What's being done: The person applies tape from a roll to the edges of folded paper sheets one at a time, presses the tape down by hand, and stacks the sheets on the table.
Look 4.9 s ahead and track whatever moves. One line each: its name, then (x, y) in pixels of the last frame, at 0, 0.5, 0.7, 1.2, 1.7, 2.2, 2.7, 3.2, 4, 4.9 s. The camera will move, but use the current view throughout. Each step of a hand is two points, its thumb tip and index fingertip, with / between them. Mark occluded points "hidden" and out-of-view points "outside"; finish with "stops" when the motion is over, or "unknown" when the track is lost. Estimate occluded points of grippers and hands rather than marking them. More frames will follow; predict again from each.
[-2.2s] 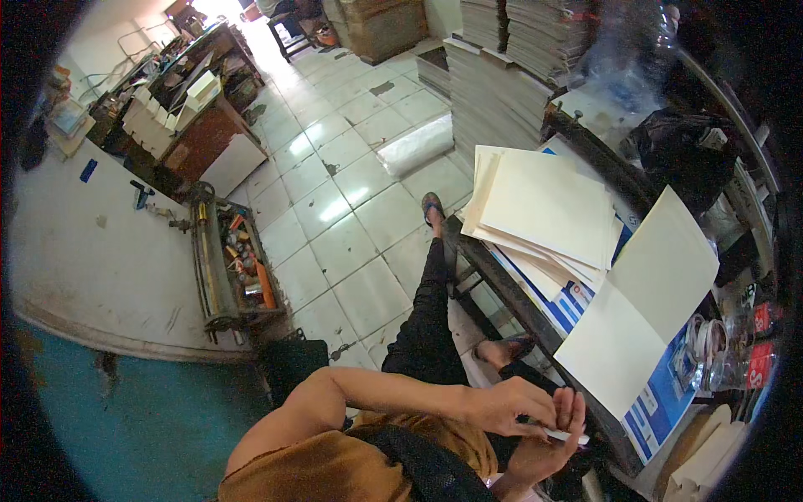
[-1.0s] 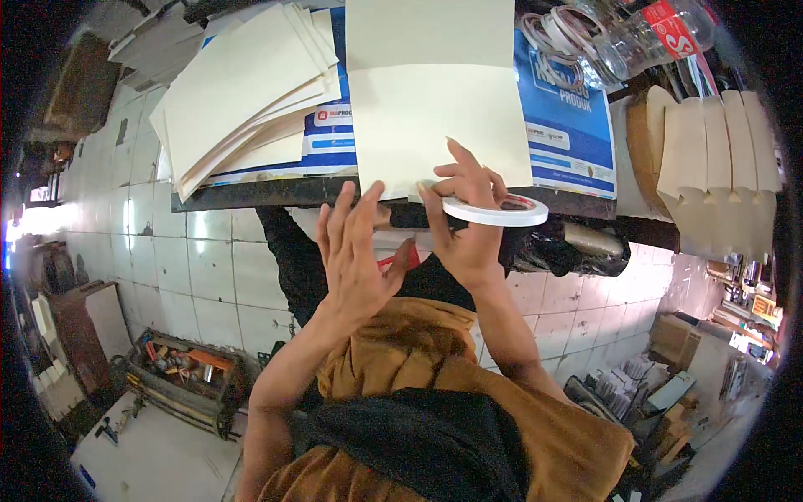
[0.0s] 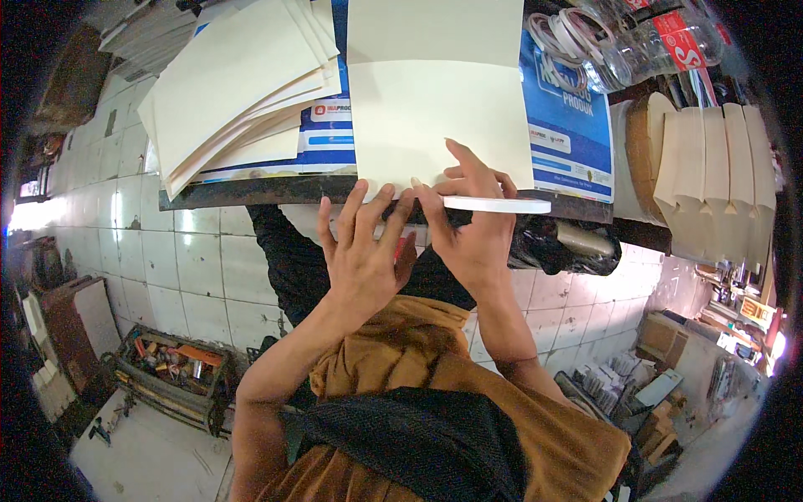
white tape roll: (497, 205) (589, 205) (585, 207) (581, 207) (554, 219) (561, 236) (592, 298) (592, 290) (518, 210) (442, 188)
cream paper sheet: (439, 125) (442, 125) (439, 127) (437, 125) (432, 117) (422, 118) (420, 128) (244, 17) (241, 76) (241, 76)
cream paper sheet: (435, 25) (435, 25) (435, 25) (435, 25) (435, 25) (435, 25) (435, 25) (435, 25) (429, 117) (429, 114)
left hand: (407, 240)/(408, 196) (403, 240)/(408, 196) (399, 240)/(404, 195) (397, 241)/(401, 196) (395, 209)/(384, 156) (482, 196)/(481, 145) (480, 220)/(484, 162) (270, 52)/(273, 8) (422, 224)/(416, 160) (372, 234)/(345, 189)
right hand: (422, 194)/(445, 146) (549, 178)/(567, 161) (541, 178)/(555, 160) (535, 177)/(551, 155) (506, 189)/(515, 169) (516, 205)/(537, 184) (574, 259)/(582, 259) (576, 258)/(583, 258) (454, 180)/(463, 182) (370, 183)/(385, 140)

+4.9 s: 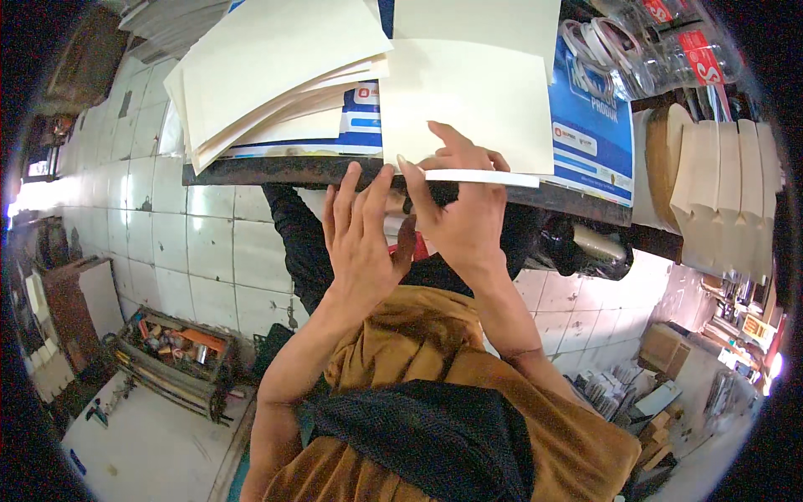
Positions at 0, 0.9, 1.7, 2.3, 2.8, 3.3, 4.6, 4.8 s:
white tape roll: (482, 178) (600, 193) (576, 215) (579, 253) (614, 289) (604, 281) (485, 180) (483, 181)
cream paper sheet: (467, 107) (466, 108) (462, 115) (456, 112) (213, 1) (282, 51) stops
cream paper sheet: (476, 19) (476, 19) (476, 19) (476, 19) (476, 19) (476, 19) (472, 117) (473, 117)
left hand: (404, 221)/(383, 173) (401, 219)/(395, 169) (502, 186)/(500, 134) (515, 191)/(495, 133) (255, 84)/(244, 10) (517, 65)/(511, 5) (396, 224)/(364, 172) (398, 227)/(368, 179)
right hand: (410, 168)/(429, 127) (560, 164)/(577, 146) (528, 191)/(541, 173) (537, 213)/(551, 195) (597, 258)/(609, 256) (582, 251)/(590, 247) (419, 178)/(421, 132) (418, 175)/(419, 134)

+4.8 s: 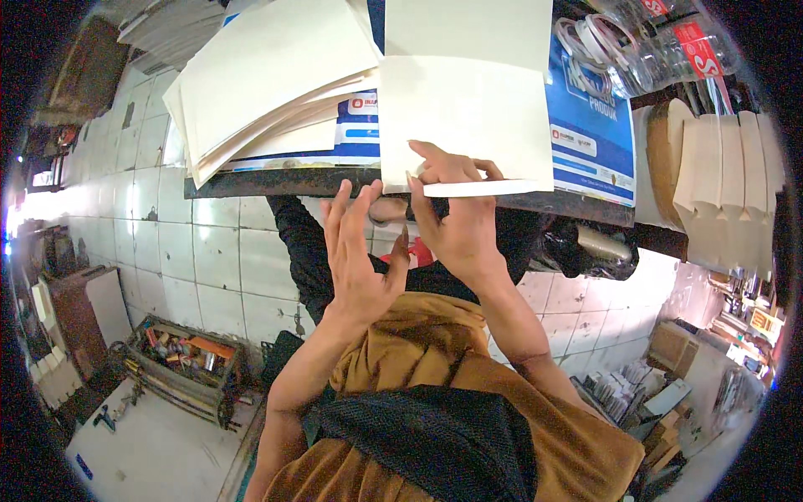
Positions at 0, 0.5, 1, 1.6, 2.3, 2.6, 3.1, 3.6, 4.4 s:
white tape roll: (479, 188) (480, 190) (537, 200) (603, 217) (594, 213) (575, 227) (587, 239) (621, 305) (614, 273)
cream paper sheet: (467, 123) (466, 124) (469, 125) (460, 127) (456, 124) (455, 118) (452, 120) (470, 154) (274, 64)
cream paper sheet: (468, 25) (468, 25) (468, 25) (468, 25) (468, 25) (468, 25) (468, 25) (468, 25) outside
left hand: (396, 236)/(364, 189) (400, 236)/(363, 190) (408, 232)/(387, 188) (401, 232)/(394, 188) (400, 233)/(390, 187) (412, 187)/(386, 140) (512, 200)/(506, 147) (496, 248)/(519, 197) (539, 52)/(533, 1)
right hand: (415, 183)/(414, 143) (415, 182)/(413, 144) (473, 181)/(497, 150) (562, 186)/(574, 172) (554, 183)/(568, 163) (532, 193)/(544, 176) (543, 210)/(569, 191) (612, 271)/(624, 269) (607, 254)/(624, 237)

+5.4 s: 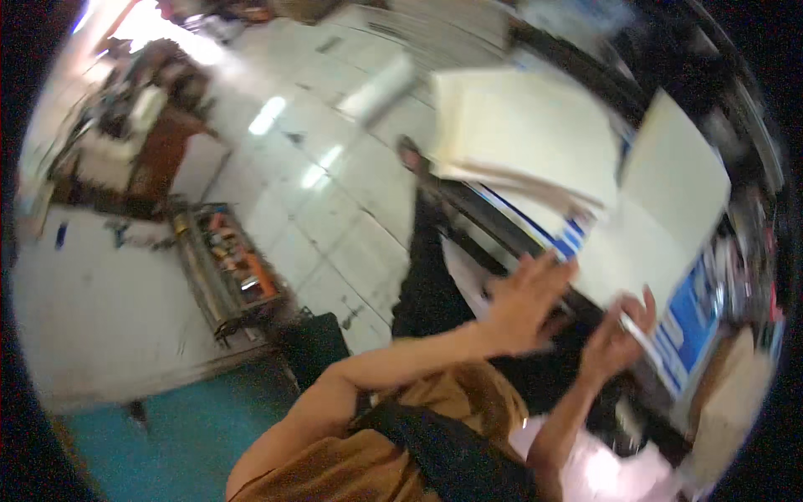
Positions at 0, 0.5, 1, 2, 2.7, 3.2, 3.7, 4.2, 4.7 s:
white tape roll: (640, 339) (612, 324) (606, 323) (665, 369) (650, 364) (649, 387) (635, 431) (645, 445) (652, 419)
cream paper sheet: (627, 257) (620, 259) (621, 257) (610, 257) (611, 253) (604, 256) (603, 256) (655, 117) (518, 121)
left hand: (556, 319)/(568, 266) (547, 309)/(556, 255) (543, 318)/(547, 265) (541, 310)/(557, 275) (566, 297)/(578, 248) (614, 333)/(632, 294) (617, 342)/(630, 293) (645, 200)/(678, 128) (668, 246)/(672, 183)
right hand: (614, 300)/(623, 296) (578, 283)/(586, 285) (576, 283)/(582, 285) (654, 335)/(671, 330) (631, 330)/(647, 321) (633, 353)/(661, 349) (624, 393)/(628, 397) (652, 421)/(661, 413) (662, 403)/(672, 402)

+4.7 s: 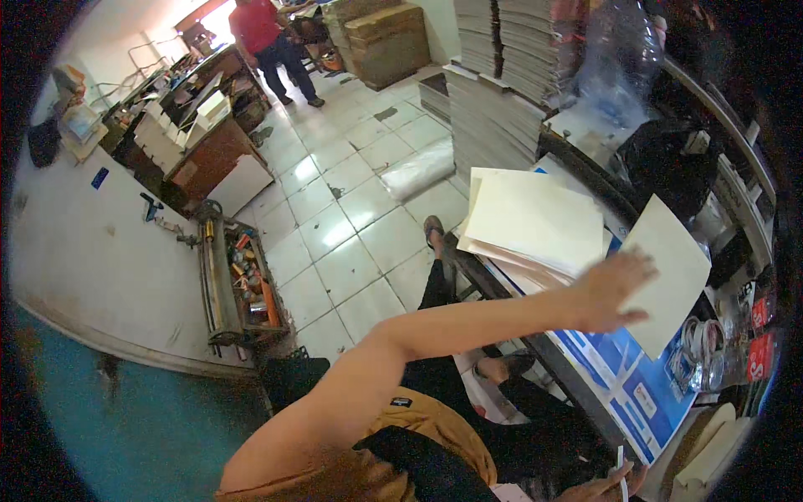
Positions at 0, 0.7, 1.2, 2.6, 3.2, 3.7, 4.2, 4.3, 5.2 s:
white tape roll: (622, 479) (622, 403) (604, 376) (657, 423) (655, 414) (619, 434) (609, 446) (584, 458) (639, 450)
cream paper sheet: (659, 274) (614, 322) (619, 331) (618, 332) (618, 332) (613, 327) (608, 336) (595, 333) (539, 221)
left hand: (642, 322)/(651, 269) (541, 375)/(547, 321) (534, 379)/(545, 328) (543, 377)/(563, 343) (541, 375)/(562, 343) (599, 394)/(620, 362) (599, 399)/(619, 362) (589, 389)/(608, 353) (523, 237)/(533, 219)
right hand: (633, 462)/(644, 466) (598, 371)/(606, 374) (578, 347)/(606, 334) (644, 398)/(666, 396) (639, 395)/(661, 386) (602, 406)/(624, 400) (592, 416)/(605, 413) (577, 419)/(585, 413) (648, 415)/(663, 417)

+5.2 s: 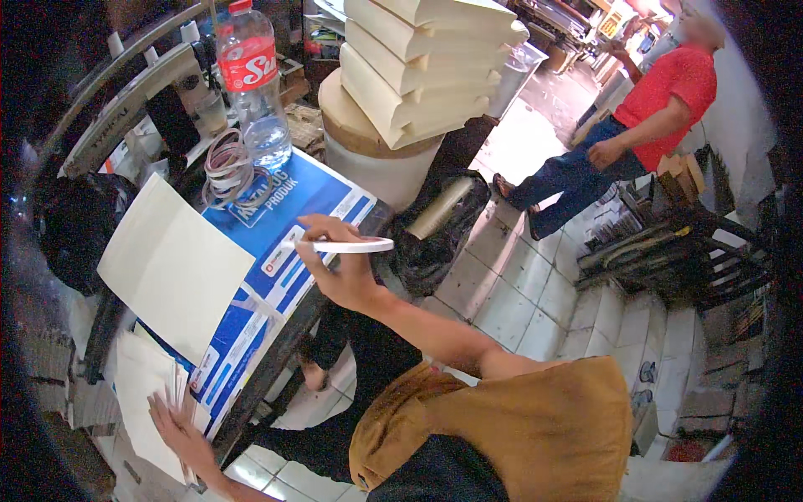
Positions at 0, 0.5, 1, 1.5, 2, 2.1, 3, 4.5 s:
white tape roll: (349, 245) (355, 277) (370, 262) (309, 309) (280, 342) (277, 346) (276, 354) (317, 235)
cream paper sheet: (173, 266) (176, 269) (207, 309) (220, 328) (232, 320) (233, 320) (236, 309) (237, 316)
left hand: (169, 413)/(153, 400) (247, 328)/(204, 302) (245, 394)/(213, 361) (264, 389)/(217, 387) (289, 391)/(230, 398) (289, 391)/(229, 401) (283, 395)/(239, 395) (289, 392)/(256, 390)
right hand: (301, 249)/(305, 223) (321, 264)/(319, 236) (352, 241)/(351, 208) (268, 327)/(259, 283) (254, 375)/(252, 367) (252, 375)/(237, 360) (251, 377)/(221, 352) (291, 264)/(287, 231)

